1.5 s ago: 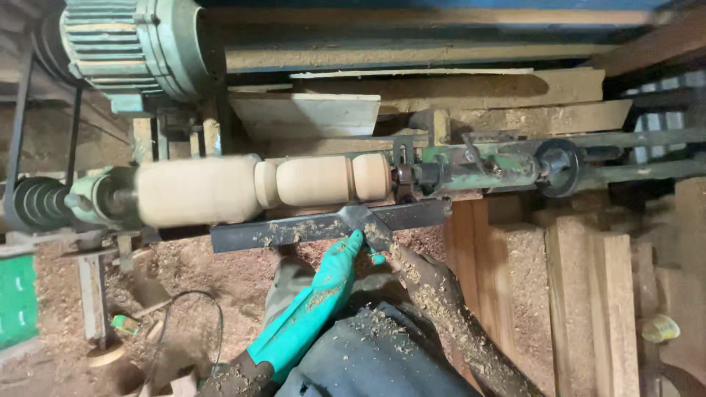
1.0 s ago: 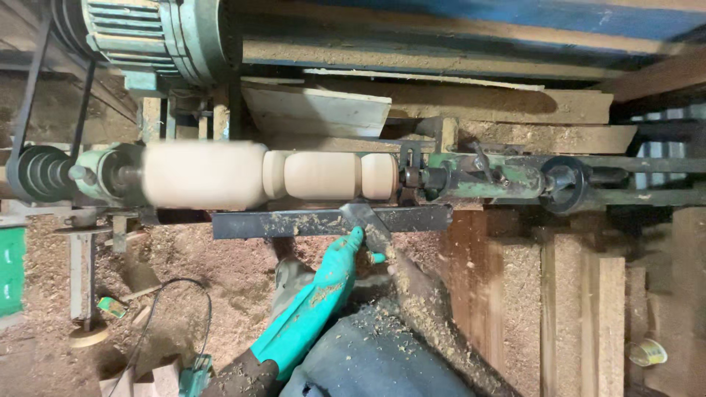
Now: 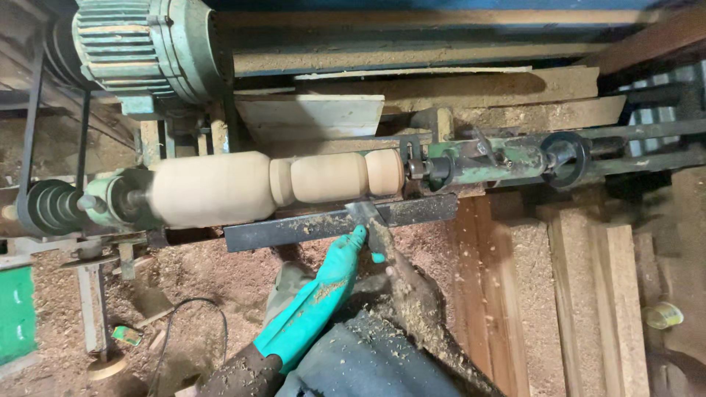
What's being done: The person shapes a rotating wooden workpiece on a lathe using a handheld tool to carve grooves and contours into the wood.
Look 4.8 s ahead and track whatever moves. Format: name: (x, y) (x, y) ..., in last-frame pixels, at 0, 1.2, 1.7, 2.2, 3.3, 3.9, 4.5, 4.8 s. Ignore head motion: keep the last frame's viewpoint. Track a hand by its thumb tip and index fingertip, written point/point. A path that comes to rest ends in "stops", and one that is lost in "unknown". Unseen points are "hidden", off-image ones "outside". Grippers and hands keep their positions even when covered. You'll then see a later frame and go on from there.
right hand: (390, 287)/(392, 266) (385, 290)/(387, 261) (402, 265)/(399, 258) (411, 262)/(408, 240) (403, 257)/(402, 229) (409, 267)/(404, 242) (396, 281)/(399, 255) (392, 281)/(398, 256)

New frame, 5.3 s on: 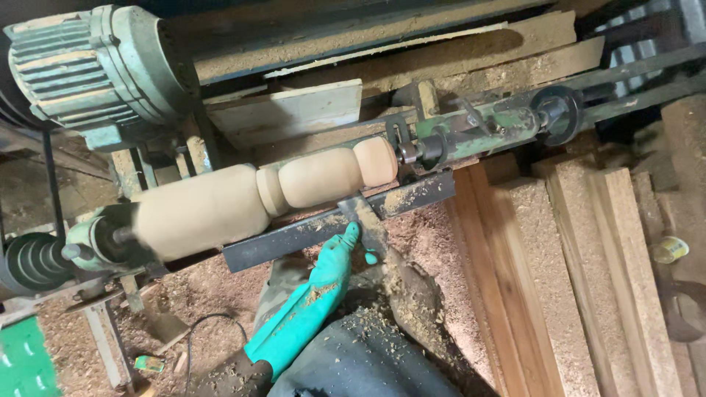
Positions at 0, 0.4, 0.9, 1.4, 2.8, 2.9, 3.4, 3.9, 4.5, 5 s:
flat metal turning chisel: (372, 230) (387, 232) (435, 208) (434, 201) (429, 204) (429, 204) (430, 207) (419, 213) (428, 207) (435, 199)
left hand: (355, 227)/(364, 247) (371, 229)/(376, 248) (416, 208)/(424, 219) (416, 204)/(425, 214) (410, 206)/(421, 222) (412, 207)/(423, 223) (411, 208)/(419, 229) (402, 210)/(408, 233) (411, 207)/(418, 225) (415, 203)/(426, 218)
right hand: (390, 277)/(397, 249) (407, 273)/(412, 241) (459, 238)/(454, 209) (464, 225)/(453, 201) (458, 234)/(451, 211) (459, 238)/(452, 214) (452, 238)/(449, 213) (426, 262)/(422, 231) (449, 246)/(452, 217) (460, 232)/(453, 203)

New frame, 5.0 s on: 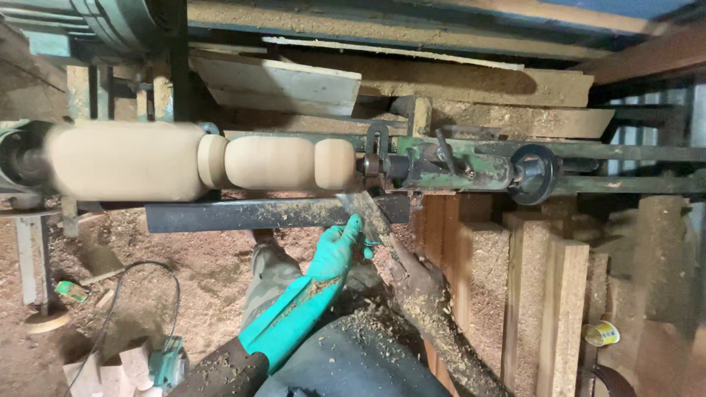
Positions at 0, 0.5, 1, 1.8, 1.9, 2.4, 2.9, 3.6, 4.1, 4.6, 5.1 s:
flat metal turning chisel: (376, 223) (375, 218) (372, 216) (374, 223) (375, 224) (368, 228) (364, 231) (359, 231) (362, 231) (366, 225) (360, 222)
left hand: (355, 221)/(363, 239) (355, 219)/(366, 237) (353, 218)/(367, 231) (354, 219)/(362, 240) (353, 220)/(360, 241) (349, 222)/(352, 243) (346, 223)/(348, 245) (341, 223)/(341, 246) (345, 224)/(348, 245) (347, 222)/(352, 241) (343, 221)/(353, 239)
right hand: (391, 265)/(392, 233) (404, 268)/(393, 225) (397, 250)/(395, 219) (390, 264)/(392, 237) (388, 266)/(390, 239) (376, 277)/(383, 247) (366, 275)/(373, 255) (356, 278)/(367, 252) (371, 282)/(379, 250) (380, 273)/(383, 240) (382, 270)/(380, 236)

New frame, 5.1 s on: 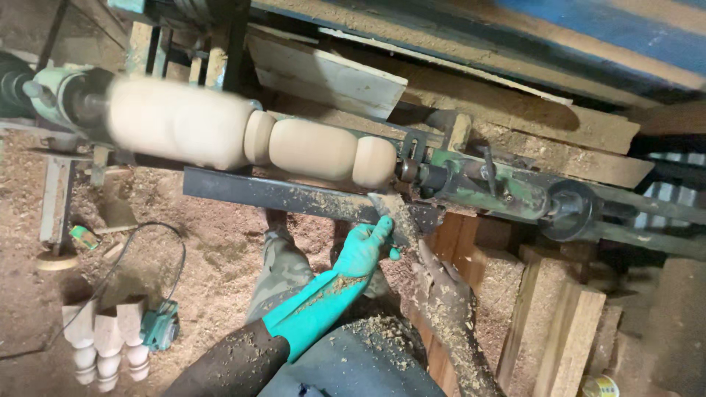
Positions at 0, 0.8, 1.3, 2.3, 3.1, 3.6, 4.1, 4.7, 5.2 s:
flat metal turning chisel: (404, 224) (402, 219) (412, 221) (408, 233) (390, 234) (380, 235) (368, 232) (370, 229) (365, 226)
left hand: (387, 220)/(392, 239) (388, 222)/(397, 242) (396, 221)/(404, 238) (393, 224)/(390, 243) (378, 226)/(369, 248) (365, 225)/(359, 246) (354, 225)/(347, 248) (355, 224)/(355, 242) (338, 233)/(348, 228)
right hand: (417, 275)/(423, 242) (425, 266)/(426, 236) (437, 259)/(434, 234) (406, 286)/(417, 265) (384, 295)/(390, 270) (357, 287)/(366, 266) (347, 280)/(354, 262) (351, 276)/(351, 259) (346, 273)/(342, 258)

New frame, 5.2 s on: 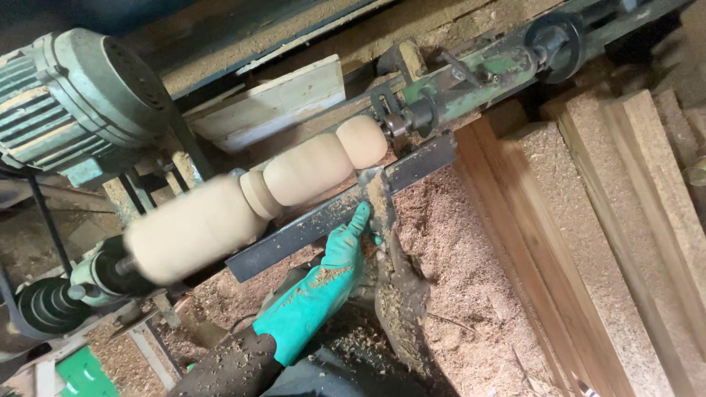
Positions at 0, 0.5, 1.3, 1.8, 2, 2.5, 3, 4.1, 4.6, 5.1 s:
flat metal turning chisel: (379, 205) (372, 216) (362, 211) (362, 210) (363, 208) (363, 211) (368, 208) (385, 202) (391, 200) (389, 198)
left hand: (360, 226)/(366, 216) (352, 230)/(360, 237) (367, 250)/(353, 218) (365, 248)/(354, 221) (355, 238)/(350, 215) (367, 245)/(355, 221) (375, 242)/(362, 216) (394, 234)/(381, 213) (402, 230)/(384, 209) (401, 230)/(385, 211)
right hand: (391, 254)/(380, 245) (359, 272)/(379, 243) (353, 288)/(355, 269) (366, 282)/(364, 263) (370, 279)/(366, 261) (381, 271)/(376, 255) (391, 269)/(387, 246) (414, 256)/(409, 232) (427, 250)/(419, 226) (426, 243)/(419, 214)

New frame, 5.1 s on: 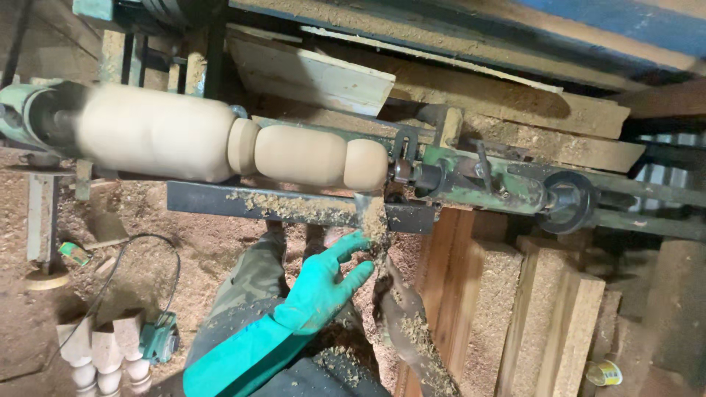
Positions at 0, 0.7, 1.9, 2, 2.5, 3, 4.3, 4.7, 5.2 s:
flat metal turning chisel: (375, 228) (382, 224) (153, 279) (171, 268) (238, 243) (261, 214) (266, 209) (263, 209) (259, 212)
left hand: (369, 268)/(366, 241) (373, 271)/(372, 243) (129, 278)/(152, 278) (151, 263)/(170, 267) (214, 237)/(234, 239) (250, 206)/(255, 224) (252, 204)/(256, 226) (247, 203)/(255, 225) (245, 203)/(249, 224)
right hand: (381, 288)/(391, 258) (396, 274)/(404, 248) (174, 342)/(176, 301) (182, 323)/(200, 285) (236, 287)/(259, 257) (261, 257)/(272, 226) (272, 253)/(280, 221) (271, 250)/(281, 221) (258, 255)/(270, 224)

